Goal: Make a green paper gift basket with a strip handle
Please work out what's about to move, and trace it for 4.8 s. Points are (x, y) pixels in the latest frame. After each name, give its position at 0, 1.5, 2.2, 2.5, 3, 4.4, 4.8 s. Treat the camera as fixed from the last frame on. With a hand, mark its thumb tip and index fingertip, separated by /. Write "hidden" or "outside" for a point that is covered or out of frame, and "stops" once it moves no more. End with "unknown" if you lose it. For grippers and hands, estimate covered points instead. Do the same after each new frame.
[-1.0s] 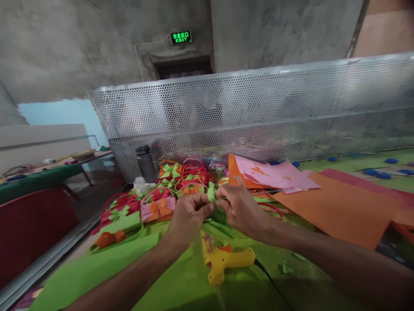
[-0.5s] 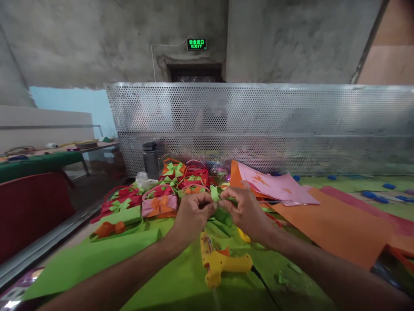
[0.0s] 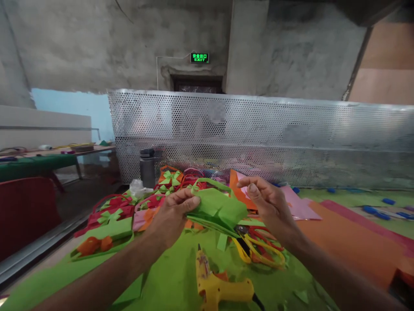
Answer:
left hand: (205, 199)/(198, 201) (217, 224)/(220, 238) (213, 221)/(219, 229) (215, 222)/(221, 230) (214, 221)/(216, 233) stops
right hand: (248, 185)/(239, 186) (228, 222)/(229, 227) (227, 220)/(221, 221) (234, 224)/(222, 225) (229, 224)/(222, 230) stops

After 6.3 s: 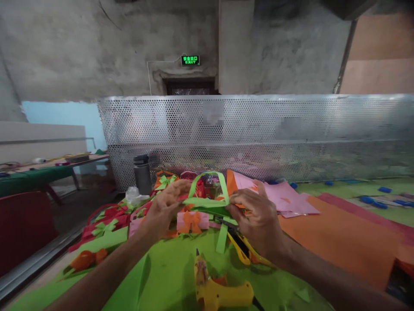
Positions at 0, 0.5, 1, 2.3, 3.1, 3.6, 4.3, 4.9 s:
green paper basket with strip handle: (208, 202) (214, 217) (212, 217) (209, 207) (208, 237) (212, 231) (201, 246) (204, 256)
left hand: (190, 201)/(189, 185) (208, 227)/(217, 226) (211, 228)/(218, 223) (169, 212)/(174, 207) (196, 244)/(188, 233) (180, 232)/(202, 236) (183, 290)/(219, 253) (209, 306)/(219, 230)
right hand: (230, 203)/(230, 211) (222, 219)/(223, 230) (224, 226)/(219, 231) (230, 198)/(229, 199) (231, 220)/(230, 221) (227, 226)/(229, 212) (219, 236)/(221, 221) (217, 263)/(208, 259)

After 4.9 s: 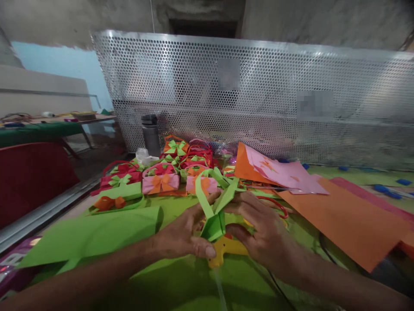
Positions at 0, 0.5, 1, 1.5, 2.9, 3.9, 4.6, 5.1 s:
green paper basket with strip handle: (215, 214) (216, 216) (219, 212) (222, 214) (227, 204) (227, 208) stops
left hand: (223, 255)/(231, 194) (220, 253)/(231, 190) (222, 247)/(232, 209) (225, 241)/(236, 214) (219, 224)/(236, 218) (218, 226)/(221, 239) (211, 221)/(212, 232) (210, 225)/(206, 238)
right hand: (227, 222)/(219, 217) (224, 234)/(223, 245) (231, 225)/(231, 243) (216, 239)/(223, 247) (227, 224)/(240, 243) (235, 236)/(235, 249) (251, 241)/(238, 249) (229, 234)/(231, 246)

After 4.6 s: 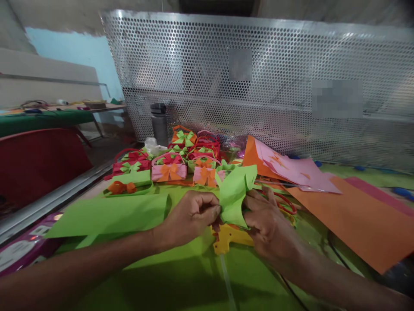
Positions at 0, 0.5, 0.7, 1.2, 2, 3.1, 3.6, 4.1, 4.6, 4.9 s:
left hand: (219, 210)/(220, 221) (218, 214)/(214, 226) (217, 215)/(212, 228) (217, 218)/(215, 231) (215, 211)/(225, 216) (227, 221)/(229, 213) (227, 221)/(226, 217) (226, 211)/(223, 215) (226, 213)/(226, 220) (225, 213)/(224, 220)
right hand: (258, 233)/(246, 239) (236, 224)/(238, 236) (234, 225)/(234, 235) (238, 226)/(241, 237) (237, 220)/(240, 232) (242, 218)/(236, 227) (238, 217)/(234, 225) (235, 214)/(226, 217) (236, 214)/(225, 216) (238, 213)/(227, 215)

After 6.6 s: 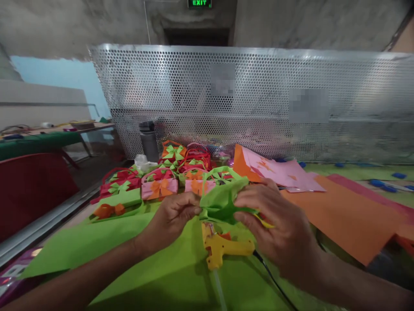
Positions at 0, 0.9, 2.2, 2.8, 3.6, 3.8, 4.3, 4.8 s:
green paper basket with strip handle: (222, 200) (214, 195) (220, 202) (221, 208) (221, 210) (219, 211) (216, 213) (219, 217)
left hand: (201, 207)/(195, 220) (193, 196)/(191, 198) (215, 226)/(215, 230) (211, 210)/(214, 215) (218, 222)/(223, 231) (211, 223)/(217, 233) (212, 215)/(212, 222) (213, 223)/(215, 229)
right hand: (238, 211)/(237, 211) (238, 198)/(237, 191) (228, 222)/(222, 222) (233, 215)/(231, 221) (237, 222)/(226, 226) (233, 218)/(222, 220) (225, 225)/(222, 223) (222, 240)/(227, 248)

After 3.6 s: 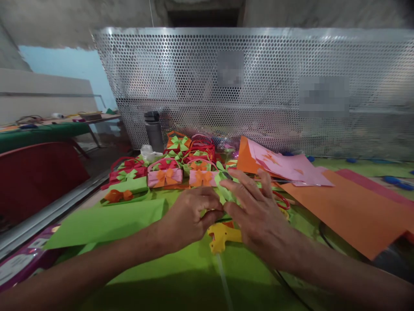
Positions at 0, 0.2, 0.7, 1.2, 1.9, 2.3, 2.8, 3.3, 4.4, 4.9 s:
green paper basket with strip handle: (224, 199) (223, 200) (220, 202) (223, 206) (224, 208) (224, 208) (224, 210) (224, 208) (223, 177) (210, 171)
left hand: (222, 210)/(226, 219) (215, 211)/(220, 220) (216, 203)/(215, 210) (217, 210)/(219, 217) (216, 214)/(219, 220) (215, 215)/(218, 223) (217, 216)/(219, 225) (215, 215)/(219, 227) (199, 180)/(194, 185) (193, 177)/(188, 171)
right hand: (240, 211)/(229, 214) (236, 207)/(225, 208) (229, 213)/(225, 211) (225, 227)/(229, 234) (227, 229)/(235, 238) stops

